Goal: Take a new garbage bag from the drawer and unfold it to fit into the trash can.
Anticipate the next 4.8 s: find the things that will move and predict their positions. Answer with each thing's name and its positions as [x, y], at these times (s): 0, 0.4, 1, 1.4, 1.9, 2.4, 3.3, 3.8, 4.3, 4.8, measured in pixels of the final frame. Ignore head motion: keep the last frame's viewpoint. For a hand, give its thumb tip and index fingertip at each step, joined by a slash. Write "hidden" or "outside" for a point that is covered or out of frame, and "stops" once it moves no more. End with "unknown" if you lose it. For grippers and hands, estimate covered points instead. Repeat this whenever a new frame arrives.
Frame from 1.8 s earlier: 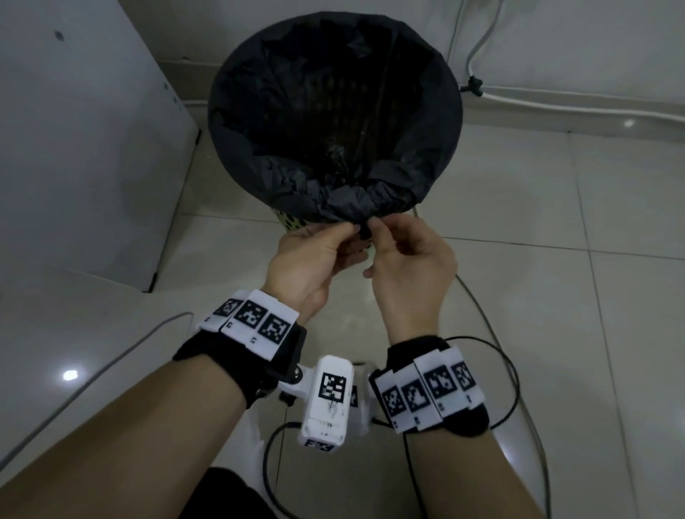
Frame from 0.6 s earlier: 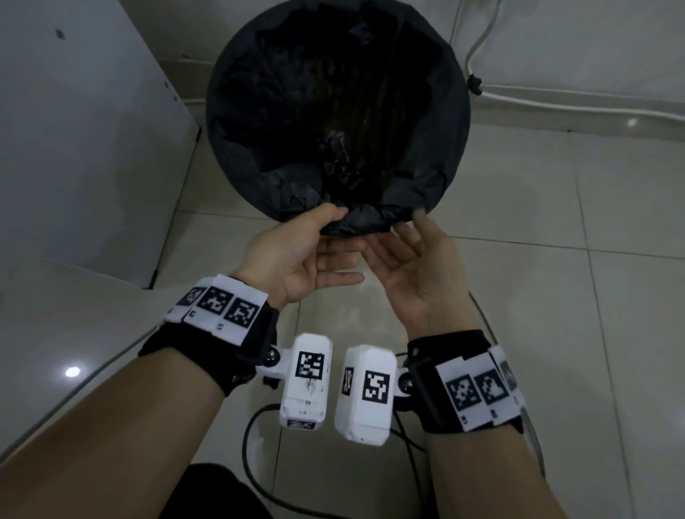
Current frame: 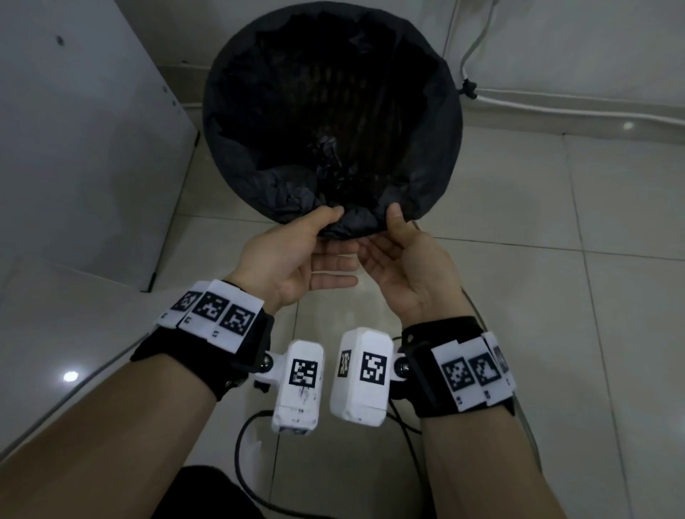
black garbage bag: [333, 120] [338, 120] [332, 119] [346, 121] [344, 124] [348, 126] [333, 128] [327, 121] [323, 127] [327, 122]
green perforated trash can: [333, 155] [338, 159] [328, 193] [336, 213] [336, 223] [336, 229] [334, 236] [324, 233] [317, 240] [323, 237]
left hand: [347, 207]/[355, 223] [342, 208]/[346, 226] [270, 166]/[246, 168] [272, 151]/[258, 147] [271, 175]/[250, 151] [267, 170]/[251, 157] [258, 169]/[247, 167] [246, 161]/[234, 148] [243, 156]/[232, 150] [256, 165]/[257, 161]
right hand: [389, 206]/[376, 214] [377, 210]/[373, 209] [359, 196]/[350, 196] [377, 190]/[368, 191] [384, 216]/[377, 208] [389, 221]/[381, 204] [414, 185]/[397, 193] [393, 183]/[383, 190] [370, 196]/[365, 195] [380, 193]/[372, 192]

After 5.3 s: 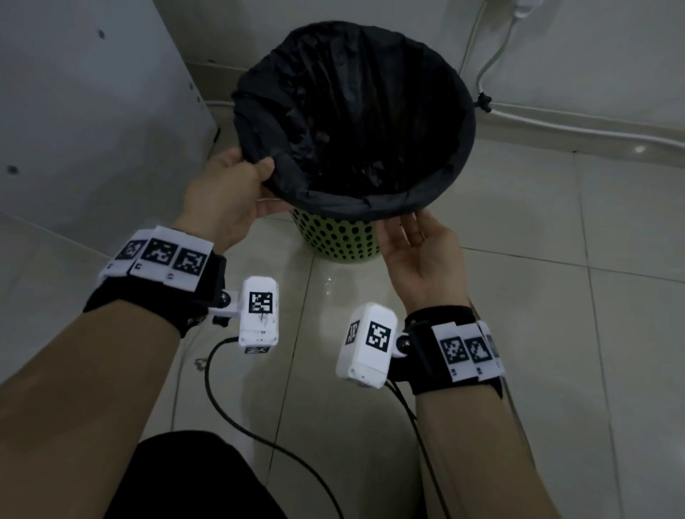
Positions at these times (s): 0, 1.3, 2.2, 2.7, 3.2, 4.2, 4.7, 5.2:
black garbage bag: [354, 121] [359, 124] [371, 120] [361, 122] [366, 114] [372, 111] [355, 115] [360, 116]
green perforated trash can: [340, 231] [339, 231] [353, 230] [343, 232] [347, 223] [352, 222] [336, 221] [337, 223]
left hand: [269, 160]/[276, 144] [284, 173]/[276, 150] [299, 172]/[292, 159] [275, 166]/[275, 133] [307, 180]/[310, 176] [308, 173]/[311, 171] [273, 154]/[266, 154] [272, 155]/[272, 139]
right hand: [410, 207]/[402, 195] [366, 198]/[357, 201] [413, 190]/[400, 194] [409, 189]/[397, 194] [402, 201]/[388, 190] [419, 177]/[403, 180] [391, 184]/[380, 185] [381, 184]/[374, 182]

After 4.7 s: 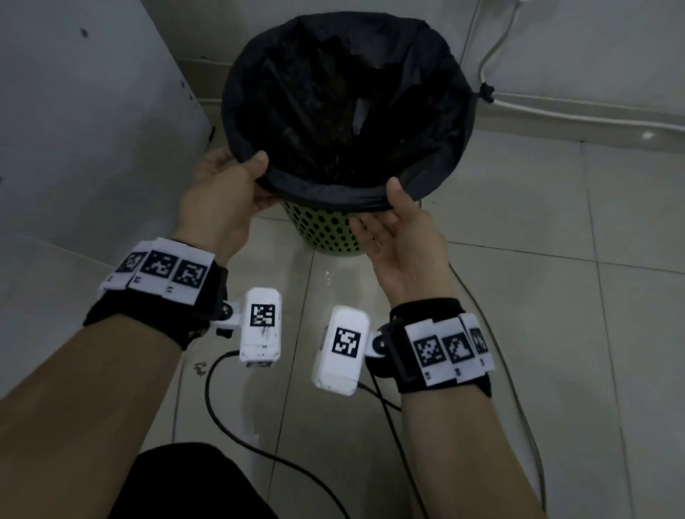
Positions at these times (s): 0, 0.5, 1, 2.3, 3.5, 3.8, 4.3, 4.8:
black garbage bag: [349, 111] [355, 112] [351, 110] [345, 107] [337, 120] [342, 117] stops
left hand: [264, 154]/[258, 153] [263, 155]/[264, 138] [268, 156]/[271, 147] [269, 161]/[270, 151] [232, 143]/[245, 139] [260, 166]/[266, 162] [269, 151]/[274, 156] [267, 154]/[277, 157]
right hand: [387, 183]/[377, 184] [377, 183]/[371, 181] [394, 180]/[385, 182] [420, 178]/[391, 178] [388, 187]/[377, 193] [377, 190]/[374, 191] [386, 192]/[376, 190] [394, 185]/[378, 187]

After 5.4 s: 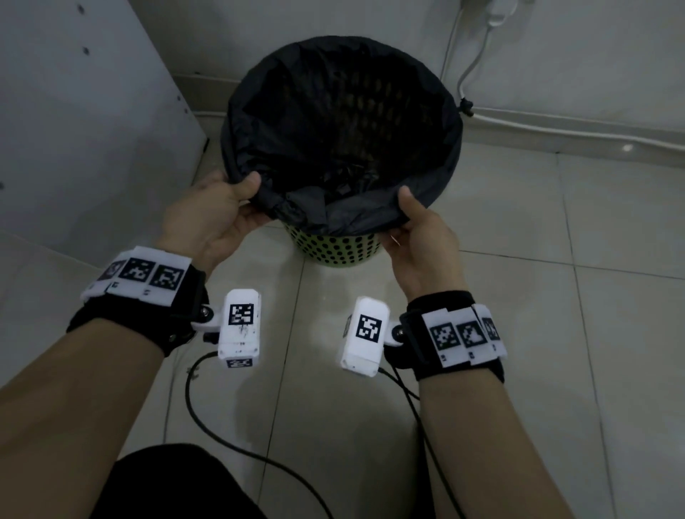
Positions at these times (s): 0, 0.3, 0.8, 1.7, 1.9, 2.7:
black garbage bag: [341, 135] [355, 148] [409, 237] [396, 229] [410, 235] [299, 146]
green perforated trash can: [336, 240] [355, 171] [400, 247] [394, 250] [396, 253] [304, 229]
left hand: [257, 174]/[263, 163] [260, 182]/[264, 161] [281, 234]/[291, 219] [275, 222]/[282, 212] [281, 220]/[288, 210] [202, 175]/[211, 170]
right hand: [397, 192]/[392, 197] [483, 141]/[492, 156] [329, 295]/[333, 264] unknown

